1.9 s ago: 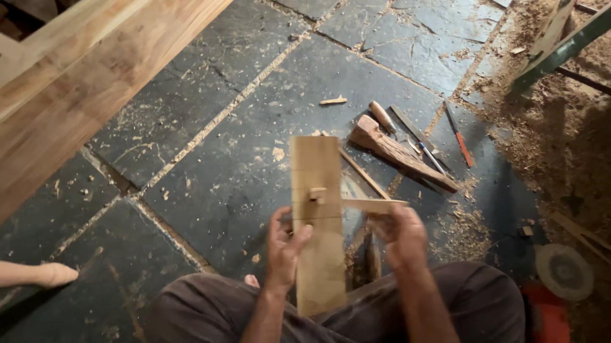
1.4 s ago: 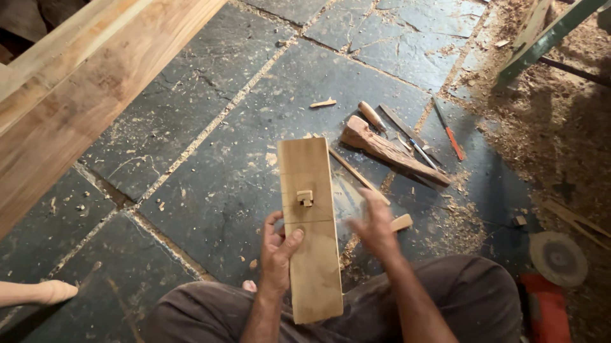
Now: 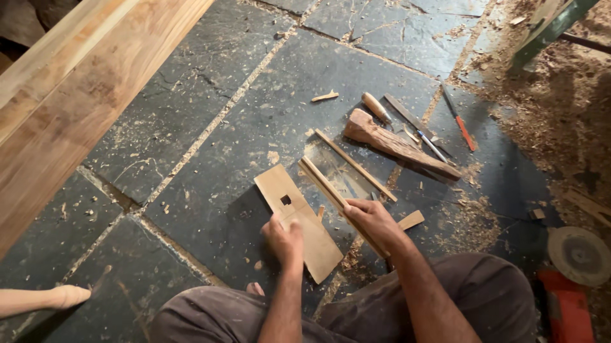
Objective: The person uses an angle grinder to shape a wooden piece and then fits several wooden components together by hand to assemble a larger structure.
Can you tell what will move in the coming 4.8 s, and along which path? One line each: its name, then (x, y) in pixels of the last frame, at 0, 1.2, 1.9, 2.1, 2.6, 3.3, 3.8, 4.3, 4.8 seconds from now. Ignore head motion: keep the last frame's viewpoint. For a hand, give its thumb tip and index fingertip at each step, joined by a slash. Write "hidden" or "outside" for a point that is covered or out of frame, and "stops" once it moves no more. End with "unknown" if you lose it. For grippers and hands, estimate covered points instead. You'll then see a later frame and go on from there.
flat wooden board with square hole: (298, 223) (293, 225) (293, 214) (310, 198) (309, 201) (304, 211) stops
grooved wooden strip: (344, 207) (322, 221) (265, 216) (269, 215) (298, 208) stops
orange angle grinder: (567, 305) (567, 305) (567, 305) (567, 305) (567, 305) (559, 303) (575, 306) (437, 246) (413, 255)
left hand: (295, 221)/(283, 213) (308, 211)/(313, 216) (255, 208)/(266, 208) (269, 215)/(272, 213) (290, 215)/(295, 201) (261, 224)/(249, 208) (444, 333)/(439, 307) outside/(400, 300) (390, 333)/(409, 315)
right hand: (347, 209)/(341, 204) (333, 232)/(318, 218) (313, 263)/(315, 227) (332, 242)/(339, 210) (346, 233)/(350, 214) (534, 274)/(536, 265) (542, 280)/(513, 245) (445, 267)/(424, 241) (419, 241)/(397, 240)

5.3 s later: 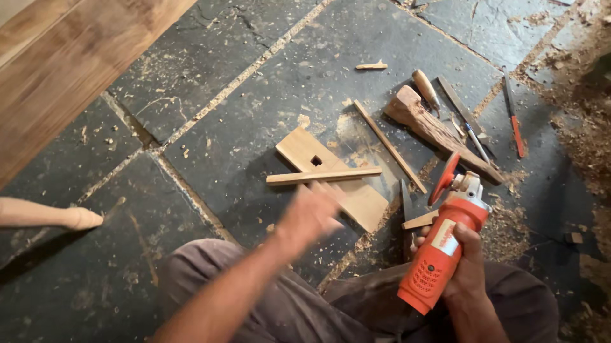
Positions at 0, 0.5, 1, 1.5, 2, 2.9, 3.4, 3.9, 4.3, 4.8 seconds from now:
flat wooden board with square hole: (332, 179) (328, 173) (323, 163) (316, 164) stops
grooved wooden strip: (324, 175) (330, 170) (318, 164) (304, 163) (299, 161) (295, 162) stops
orange angle grinder: (446, 243) (443, 236) (441, 236) (356, 211) (301, 208) (374, 196) (301, 211) (371, 194) (299, 210) (370, 182)
left hand: (340, 234)/(338, 207) (322, 194)/(340, 153) (279, 190)/(285, 150) (259, 189)/(254, 174) (257, 185)/(252, 172) stops
right hand: (459, 227)/(435, 222) (458, 222)/(435, 218) (446, 228)/(426, 233) (344, 222)/(358, 214) (287, 221)/(310, 199) (360, 201)/(379, 191) (290, 226)/(311, 202) (356, 200)/(375, 189) (292, 224)/(311, 200) (356, 187)/(373, 179)

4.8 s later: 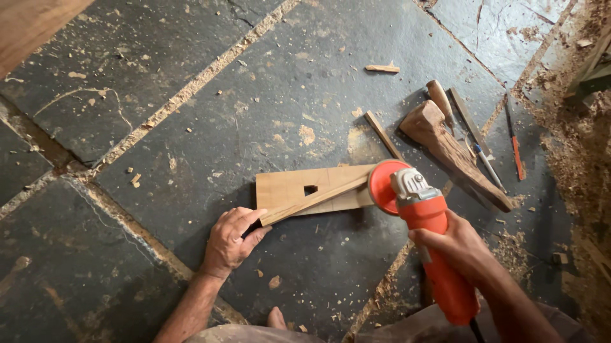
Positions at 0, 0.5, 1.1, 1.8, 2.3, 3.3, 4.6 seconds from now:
grooved wooden strip: (325, 195) (326, 192) (325, 193) (322, 194) (322, 196) (337, 179) (322, 183)
orange angle grinder: (432, 233) (348, 259) (425, 237) (423, 233) (366, 256) (477, 250) (371, 248)
left hand: (268, 229)/(264, 209) (267, 228)/(262, 209) (268, 228)/(263, 209) (266, 227)/(262, 208) (265, 228)/(261, 209) (321, 177)/(352, 174) (267, 221)/(258, 202)
right hand: (411, 236)/(420, 222) (344, 283)/(354, 246) (407, 243)/(415, 224) (411, 237)/(418, 223) (357, 278)/(367, 241) (478, 248)/(463, 245) (362, 271)/(368, 238)

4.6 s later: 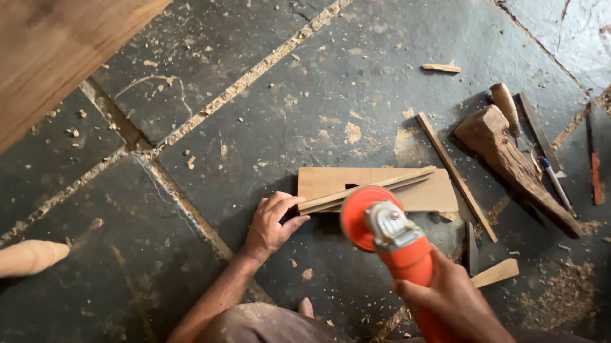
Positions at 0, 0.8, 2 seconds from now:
grooved wooden strip: (367, 189) (358, 198) (361, 195)
orange angle grinder: (411, 264) (474, 249) (508, 248)
right hand: (397, 285)/(408, 253) (452, 245)/(464, 228) (485, 241)/(494, 228)

